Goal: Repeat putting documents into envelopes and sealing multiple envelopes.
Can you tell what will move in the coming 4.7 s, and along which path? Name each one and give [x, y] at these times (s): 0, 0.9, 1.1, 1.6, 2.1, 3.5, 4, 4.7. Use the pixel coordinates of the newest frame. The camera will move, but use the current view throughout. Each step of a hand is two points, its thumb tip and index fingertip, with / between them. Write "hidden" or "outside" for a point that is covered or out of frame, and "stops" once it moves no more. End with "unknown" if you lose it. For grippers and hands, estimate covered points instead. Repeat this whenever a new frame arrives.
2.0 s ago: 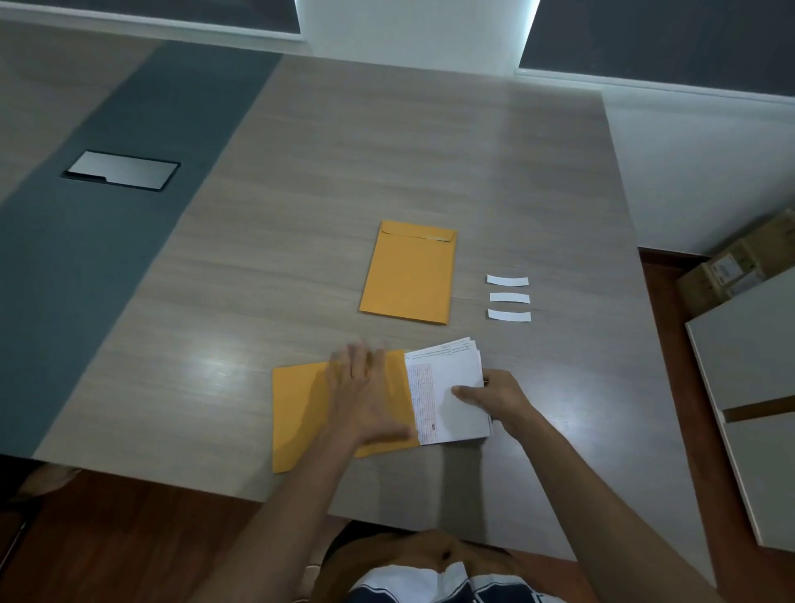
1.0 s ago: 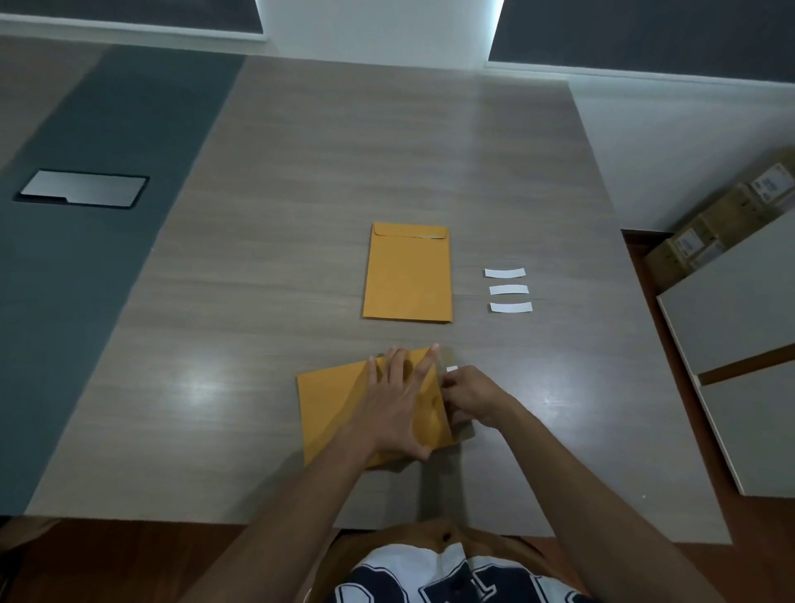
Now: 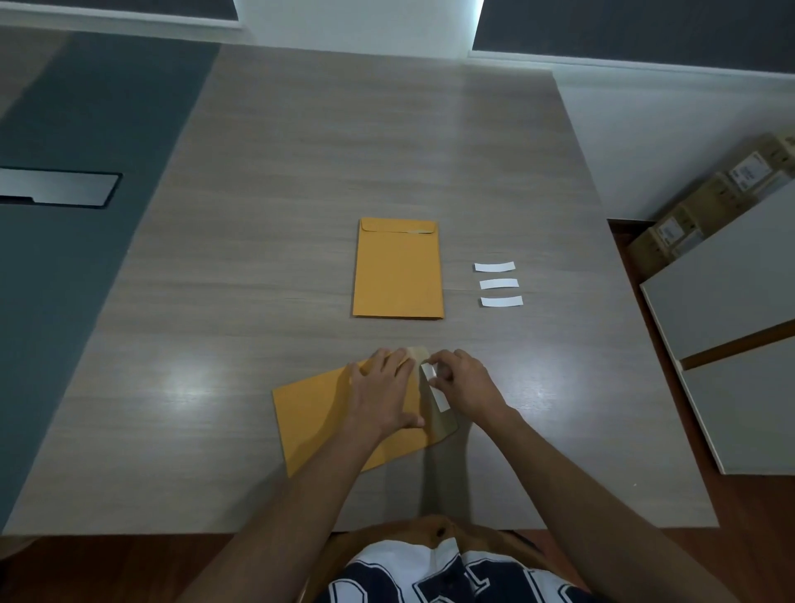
yellow envelope: [358, 413] [358, 413] [362, 412] [383, 410] [390, 409] [413, 430] stops
white adhesive backing strip: [436, 388] [433, 385] [435, 363] [484, 279] [493, 237] [490, 252] stops
left hand: [425, 419]/[410, 358] [422, 418]/[409, 357] [428, 410]/[408, 354] [436, 375]/[399, 335] [439, 370]/[398, 339] [416, 385]/[388, 337] [394, 399]/[396, 371] [395, 403]/[392, 359]
right hand: [433, 379]/[430, 361] [434, 361]/[429, 358] [449, 342]/[442, 341] [497, 287]/[503, 281] [507, 240]/[508, 235] [444, 376]/[453, 337] [426, 387]/[435, 373] [454, 394]/[452, 392]

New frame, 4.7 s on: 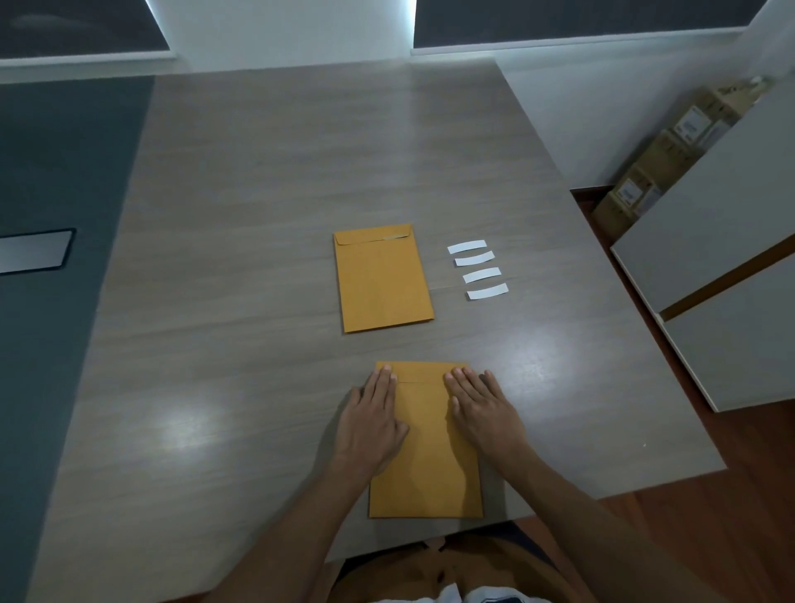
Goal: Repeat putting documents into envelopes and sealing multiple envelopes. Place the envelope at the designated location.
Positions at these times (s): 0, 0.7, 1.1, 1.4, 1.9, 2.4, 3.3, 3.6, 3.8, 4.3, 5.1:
yellow envelope: [425, 439] [422, 439] [420, 440] [421, 438] [402, 380] [385, 283] [378, 283] [369, 246] [373, 256] [396, 285] [624, 323]
stack of yellow envelopes: [381, 277] [381, 277] [381, 277] [381, 277] [381, 277] hidden hidden [373, 261] [375, 262] hidden hidden
left hand: [403, 413]/[391, 369] [395, 410]/[394, 379] [390, 399]/[375, 374] [406, 404]/[384, 357] [366, 334]/[352, 323] [349, 244]/[335, 239] [354, 233]/[350, 241] [345, 217]/[337, 210] [357, 243]/[344, 230] [389, 258]/[366, 245] [629, 313]/[589, 278]
right hand: [459, 393]/[455, 390] [450, 405]/[446, 393] [454, 390]/[451, 372] [437, 390]/[449, 360] [411, 330]/[425, 304] [395, 228]/[414, 224] [380, 227]/[395, 232] [380, 202]/[393, 199] [387, 222]/[399, 219] [413, 235]/[425, 238] [651, 316]/[649, 305]

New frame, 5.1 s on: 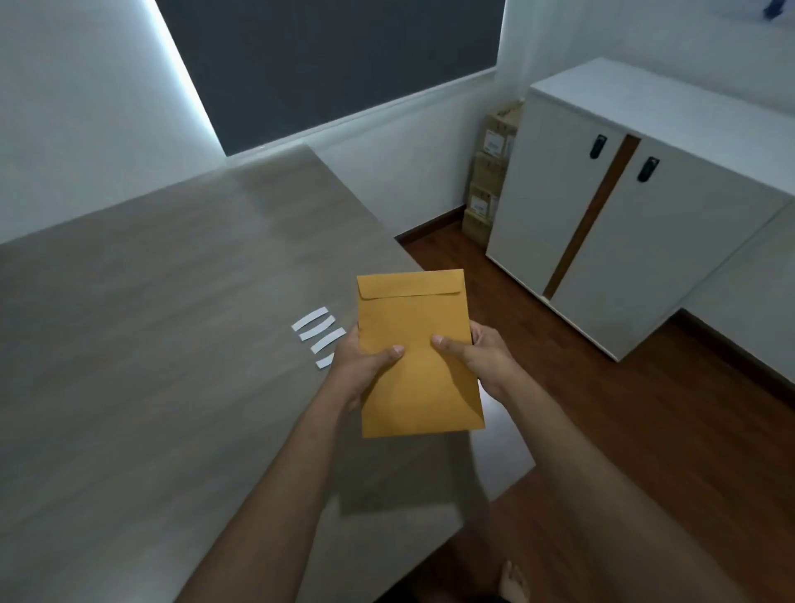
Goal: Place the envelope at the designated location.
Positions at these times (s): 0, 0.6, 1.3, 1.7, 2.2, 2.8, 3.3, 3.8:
yellow envelope: [417, 352] [667, 289] [703, 196] [689, 140] [687, 108] [680, 104] [675, 110] [675, 111]
left hand: [409, 345]/[382, 322] [662, 279]/[633, 254] [686, 180]/[675, 167] [676, 127]/[667, 118] [680, 95]/[662, 89] [662, 92]/[655, 86] [652, 102]/[656, 96] [673, 107]/[663, 97]
right hand: [429, 339]/[437, 326] [693, 277]/[690, 271] [727, 184]/[729, 187] [716, 136]/[727, 137] [712, 103]/[728, 105] [704, 105]/[721, 104] [688, 113]/[709, 114] [685, 117]/[704, 120]

